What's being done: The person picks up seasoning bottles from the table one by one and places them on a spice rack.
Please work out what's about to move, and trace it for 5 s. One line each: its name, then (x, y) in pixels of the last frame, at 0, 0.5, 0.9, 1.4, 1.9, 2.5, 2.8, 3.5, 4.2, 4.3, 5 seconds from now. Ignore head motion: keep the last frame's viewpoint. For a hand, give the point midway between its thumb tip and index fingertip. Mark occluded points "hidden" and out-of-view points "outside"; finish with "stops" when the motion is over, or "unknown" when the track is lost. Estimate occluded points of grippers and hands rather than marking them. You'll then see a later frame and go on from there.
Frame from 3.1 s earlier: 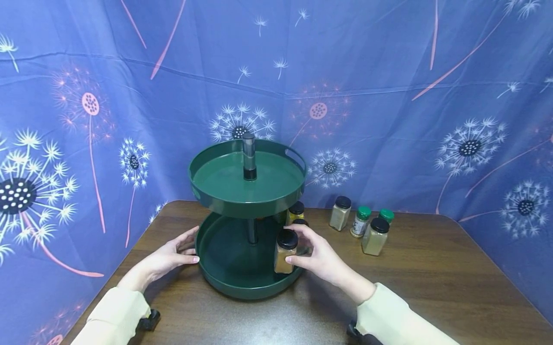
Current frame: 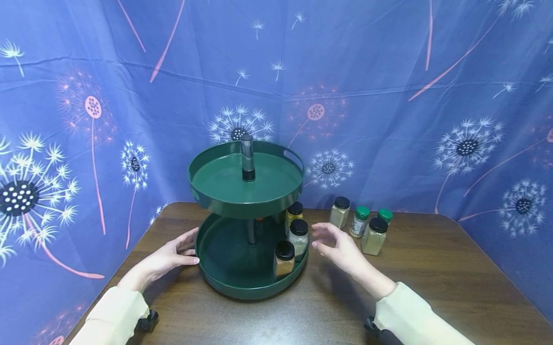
right hand: (318, 238) (318, 243) (316, 246) (313, 250) (313, 247) (314, 242) (315, 240) (315, 234) (313, 229) (313, 228) (315, 234)

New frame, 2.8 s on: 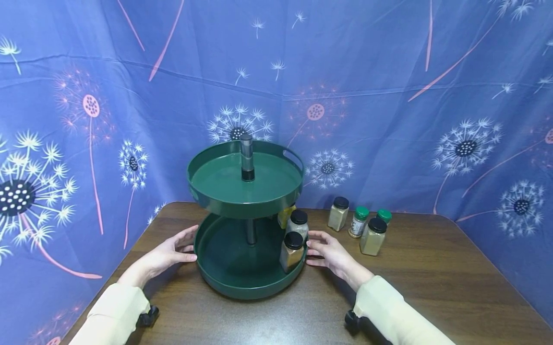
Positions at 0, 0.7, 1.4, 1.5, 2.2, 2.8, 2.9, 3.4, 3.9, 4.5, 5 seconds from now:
right hand: (314, 240) (314, 234) (313, 229) (312, 229) (314, 234) (315, 246) (315, 248) (311, 253) (310, 253) (312, 250) (313, 246)

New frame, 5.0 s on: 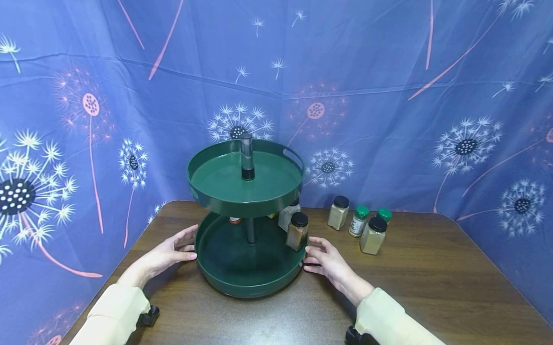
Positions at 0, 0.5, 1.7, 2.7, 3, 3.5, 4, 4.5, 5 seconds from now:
right hand: (314, 245) (313, 241) (313, 231) (312, 225) (312, 225) (317, 224) (327, 221) (344, 218) (365, 218)

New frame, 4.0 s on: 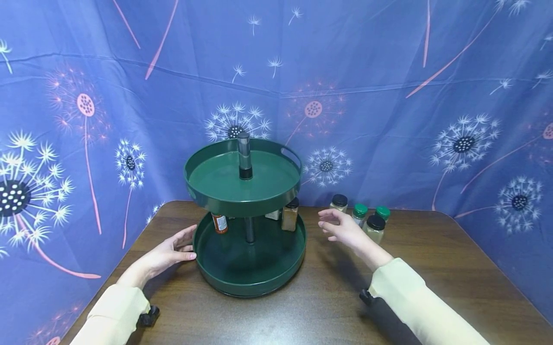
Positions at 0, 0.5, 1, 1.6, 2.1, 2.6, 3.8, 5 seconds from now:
black-capped jar of olive-tan spice: (373, 231) (373, 231) (373, 231) (373, 231) (370, 233) (370, 233) (371, 233) (346, 217)
right hand: (325, 220) (342, 217) (363, 217) (380, 222) (383, 225) (381, 226) (381, 225) (354, 207)

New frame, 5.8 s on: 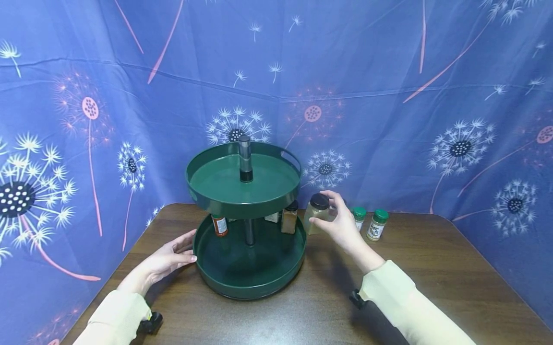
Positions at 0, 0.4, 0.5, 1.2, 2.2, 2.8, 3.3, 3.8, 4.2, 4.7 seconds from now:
black-capped jar of olive-tan spice: (315, 214) (302, 219) (301, 221) (295, 228) (294, 233) stops
right hand: (321, 206) (308, 212) (307, 213) (300, 221) (298, 227) (299, 227) (306, 224) (320, 219) (335, 214) (357, 208)

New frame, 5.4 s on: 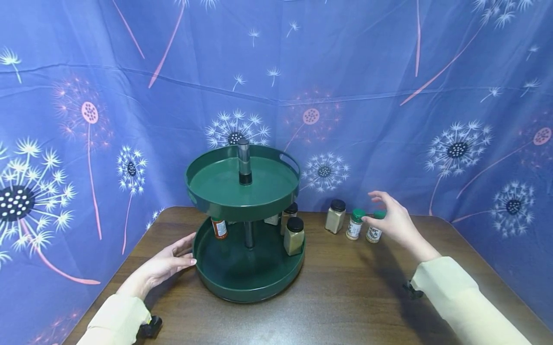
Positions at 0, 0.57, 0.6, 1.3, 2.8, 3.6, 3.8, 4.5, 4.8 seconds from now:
green-capped seasoning bottle with white label: (375, 230) (375, 230) (375, 230) (373, 225) (373, 225) (373, 222) (375, 219) (377, 208) (374, 202)
right hand: (374, 207) (382, 212) (382, 212) (383, 216) (384, 219) (384, 214) (385, 211) (387, 200) (384, 194)

